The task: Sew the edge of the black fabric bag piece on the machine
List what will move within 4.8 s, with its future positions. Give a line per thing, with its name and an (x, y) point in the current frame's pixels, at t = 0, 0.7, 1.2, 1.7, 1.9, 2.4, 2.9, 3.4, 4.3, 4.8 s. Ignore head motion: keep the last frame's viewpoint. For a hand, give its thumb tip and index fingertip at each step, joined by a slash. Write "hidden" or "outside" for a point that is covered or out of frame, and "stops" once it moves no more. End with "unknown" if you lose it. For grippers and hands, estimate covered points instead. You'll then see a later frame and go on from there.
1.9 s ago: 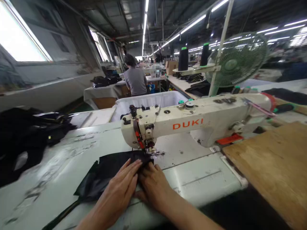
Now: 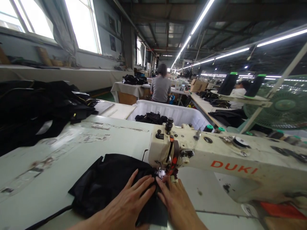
left hand: (139, 223)/(159, 191) (145, 215)/(161, 185) (150, 223)/(150, 207) (131, 196)/(149, 180) (136, 211)/(152, 200) outside/(147, 225) outside/(145, 218) outside (145, 218)/(147, 216) (145, 215)/(144, 217)
right hand: (160, 193)/(156, 178) (163, 192)/(157, 180) (171, 215)/(164, 213) (168, 211)/(156, 201) (166, 215)/(152, 200) (161, 218)/(150, 207) outside outside/(151, 224) (164, 223)/(157, 220) (163, 222)/(154, 218)

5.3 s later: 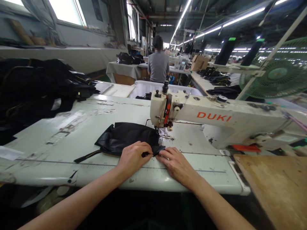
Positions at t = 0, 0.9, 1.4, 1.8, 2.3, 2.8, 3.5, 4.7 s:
left hand: (151, 153)/(153, 156) (152, 154)/(152, 156) (151, 153)/(153, 155) (150, 151)/(151, 146) (149, 147)/(151, 142) (148, 150)/(157, 153) (152, 152)/(156, 155) (154, 153)/(156, 155)
right hand: (163, 161)/(154, 160) (158, 152)/(160, 155) (159, 160)/(154, 155) (158, 160)/(155, 156) (159, 160)/(155, 155) (159, 160)/(155, 155) (162, 161)/(158, 157) (158, 164)/(155, 160)

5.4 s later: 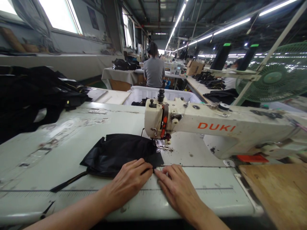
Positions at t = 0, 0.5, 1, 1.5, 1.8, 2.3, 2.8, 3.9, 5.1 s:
black fabric bag piece: (121, 154) (120, 154) (119, 154) (118, 155) (119, 155) (119, 154) (118, 153) (120, 144) (122, 136)
left hand: (149, 175)/(153, 174) (150, 171)/(155, 173) (149, 170)/(153, 173) (146, 171)/(156, 170) (144, 172)/(156, 172) (147, 172)/(153, 176) (145, 171)/(151, 175) (151, 160)/(157, 158) (150, 148)/(153, 151)
right hand: (160, 180)/(154, 171) (166, 162)/(165, 157) (156, 161)/(157, 164) (155, 176)/(149, 165) (157, 178)/(150, 172) (160, 171)/(154, 159) (156, 167)/(152, 159) (159, 157)/(153, 150) (159, 156)/(153, 149)

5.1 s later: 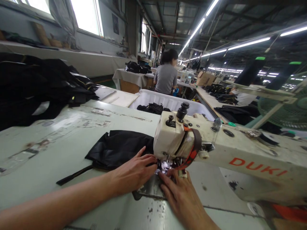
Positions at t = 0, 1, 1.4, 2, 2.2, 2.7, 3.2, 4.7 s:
black fabric bag piece: (122, 149) (123, 150) (121, 156) (117, 162) (119, 158) (120, 155) (121, 151) (124, 146)
left hand: (154, 171)/(157, 174) (155, 169)/(161, 166) (152, 182)/(158, 178) (150, 192)/(157, 188) (152, 185)/(158, 182) (154, 181)/(158, 181) (153, 180)/(160, 175) (153, 169)/(159, 160)
right hand: (164, 184)/(158, 173) (166, 183)/(160, 173) (166, 184)/(162, 179) (160, 197)/(156, 185) (160, 193)/(157, 178) (160, 193)/(158, 174) (162, 190)/(159, 178) (163, 188)/(159, 180)

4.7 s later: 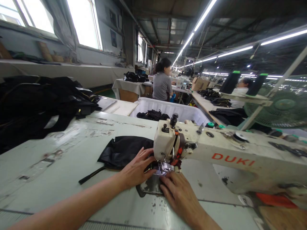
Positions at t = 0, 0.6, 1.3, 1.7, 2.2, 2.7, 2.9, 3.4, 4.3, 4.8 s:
black fabric bag piece: (129, 151) (107, 181) (107, 186) (111, 189) (119, 219) outside (121, 209) (119, 218) (118, 223) outside
left hand: (155, 170)/(159, 162) (137, 207)/(146, 192) (122, 204)/(123, 209) outside/(126, 209) outside outside/(136, 224) (142, 227)/(147, 222) (144, 219)/(144, 229) outside outside
right hand: (164, 186)/(160, 179) (169, 204)/(164, 192) (168, 213)/(160, 207) (165, 218)/(157, 207) unknown

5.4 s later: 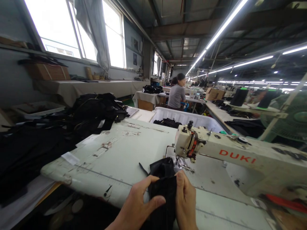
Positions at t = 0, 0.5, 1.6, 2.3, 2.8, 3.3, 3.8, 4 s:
black fabric bag piece: (163, 193) (163, 192) hidden hidden hidden (155, 183) stops
left hand: (168, 200)/(163, 187) (162, 191)/(161, 179) unknown
right hand: (178, 175)/(174, 187) (179, 180)/(175, 194) unknown

